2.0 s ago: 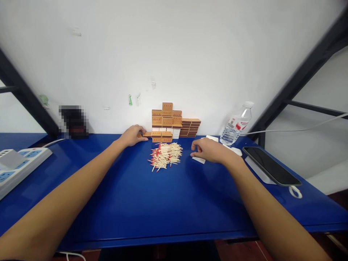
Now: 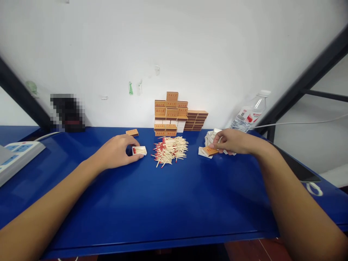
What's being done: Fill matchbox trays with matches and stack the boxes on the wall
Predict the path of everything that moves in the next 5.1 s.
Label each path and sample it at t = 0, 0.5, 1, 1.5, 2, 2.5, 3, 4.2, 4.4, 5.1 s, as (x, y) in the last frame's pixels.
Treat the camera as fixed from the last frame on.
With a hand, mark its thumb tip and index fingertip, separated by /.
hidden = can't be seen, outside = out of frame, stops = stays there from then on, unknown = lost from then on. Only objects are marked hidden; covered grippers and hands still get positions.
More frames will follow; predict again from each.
white matchbox tray: hidden hidden hidden hidden hidden (141, 146) (150, 143) (131, 131) (131, 135) (134, 134)
orange matchbox sleeve: (211, 150) (208, 143) (192, 107) stops
orange matchbox sleeve: (132, 133) (132, 133) (132, 133) (131, 134) (149, 139) (154, 144) (163, 142) (199, 114) (204, 110) (202, 109)
left hand: (142, 155)/(140, 150) (142, 155)/(140, 149) (133, 138)/(132, 134) (132, 137)/(130, 130) (153, 145)/(151, 129) (160, 153)/(156, 134) (156, 151)/(154, 134) (135, 136)/(132, 129) (134, 139)/(132, 132) (138, 140)/(136, 131)
right hand: (206, 149)/(216, 148) (203, 148)/(215, 148) (189, 109)/(201, 108) (202, 107)/(203, 112) (163, 134)/(162, 139) (159, 138)/(162, 148) (165, 137)/(170, 144) unknown

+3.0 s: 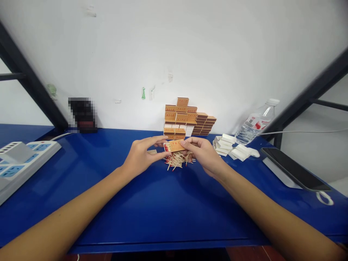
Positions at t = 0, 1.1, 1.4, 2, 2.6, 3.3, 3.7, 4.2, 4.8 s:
white matchbox tray: (151, 154) (151, 154) (151, 154) (151, 154) (151, 154) (151, 154) (151, 154) (155, 152) (157, 145)
white matchbox tray: (167, 146) (145, 134) (145, 138) (149, 137) (177, 147) (183, 137) (183, 139) (184, 138) (212, 126)
orange matchbox sleeve: (177, 146) (208, 119) (213, 115) stops
left hand: (170, 154)/(168, 138) (147, 139)/(144, 132) (145, 141)/(143, 135) (150, 143)/(148, 134) (169, 156)/(168, 140) (153, 162)/(146, 153) (149, 160)/(146, 155) (150, 157)/(150, 153) (152, 151)/(153, 147)

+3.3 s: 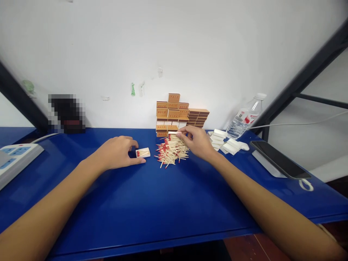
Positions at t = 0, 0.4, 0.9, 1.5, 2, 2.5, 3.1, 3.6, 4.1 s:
white matchbox tray: (143, 153) (143, 153) (147, 150) (148, 144) (151, 145) (166, 154) (181, 131) (177, 133) (209, 143)
white matchbox tray: (175, 134) (175, 136) (174, 135) (203, 122) (211, 144) (213, 149) stops
left hand: (145, 160)/(138, 152) (140, 159)/(138, 155) (142, 156)/(142, 152) (144, 150)/(144, 145) (146, 151)/(146, 146) (159, 160)/(163, 150) (163, 165)/(166, 154) (158, 159)/(161, 154) (156, 157)/(157, 151)
right hand: (177, 134)/(178, 135) (178, 138)/(177, 137) (179, 137)/(176, 135) (205, 122)/(205, 127) (213, 142)/(213, 144) (170, 146)/(169, 153) (183, 127)/(185, 132) (182, 134)/(179, 132) (205, 136)/(215, 142)

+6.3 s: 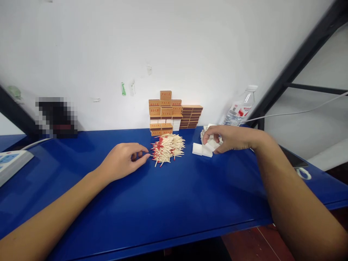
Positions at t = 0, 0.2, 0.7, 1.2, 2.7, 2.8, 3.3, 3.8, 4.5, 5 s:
white matchbox tray: (207, 152) (207, 152) (207, 152) (207, 152) (205, 151) (214, 151) (218, 154) (221, 154) (229, 151) (229, 151)
white matchbox tray: (198, 149) (198, 149) (198, 149) (198, 149) (210, 145) (218, 145) (220, 148) (221, 148) (229, 147) (229, 147)
white matchbox tray: (212, 145) (210, 148) (210, 148) (209, 152) hidden hidden hidden hidden hidden hidden
right hand: (217, 152)/(207, 144) (215, 156)/(205, 147) (209, 157)/(205, 147) (209, 163)/(203, 150) (210, 154)/(204, 147) (218, 154)/(213, 147) (221, 156)/(220, 144) (222, 158)/(225, 150) (186, 142)/(188, 144) (186, 146)/(188, 148)

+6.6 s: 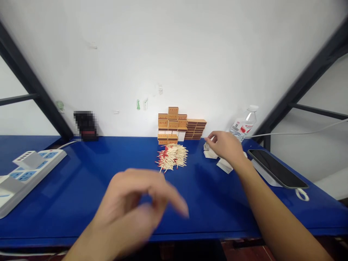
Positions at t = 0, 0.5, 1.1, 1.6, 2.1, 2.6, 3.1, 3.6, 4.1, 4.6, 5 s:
small bunch of red-tipped matches: hidden hidden hidden hidden hidden (173, 162) (170, 173) (168, 178) stops
left hand: (160, 182)/(166, 175) (140, 128)/(138, 136) (172, 190)/(170, 173) (171, 185)/(170, 175) (170, 184)/(169, 175) (167, 181)/(169, 172) (167, 182)/(169, 174) (168, 184)/(168, 176) (168, 185)/(163, 180) stops
right hand: (207, 139)/(209, 141) (217, 142)/(217, 144) (174, 175)/(175, 177) (171, 150)/(173, 151) (172, 151)/(175, 152) (174, 165)/(179, 167) (172, 179)/(175, 180) (174, 181)/(174, 182) (174, 180)/(177, 183) (178, 182)/(181, 183) (177, 182)/(179, 184)

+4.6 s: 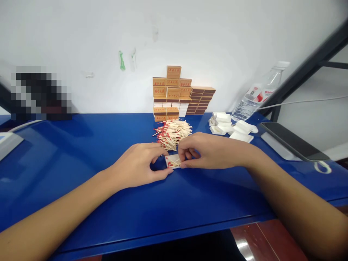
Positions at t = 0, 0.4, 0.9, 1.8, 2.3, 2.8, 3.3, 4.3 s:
right hand: (184, 165)/(186, 165) (183, 164)/(184, 166) (178, 163)/(181, 164) (179, 160)/(185, 163) (179, 169)/(179, 171) (178, 145)/(179, 146) (177, 139)/(176, 139) (175, 156)/(179, 155)

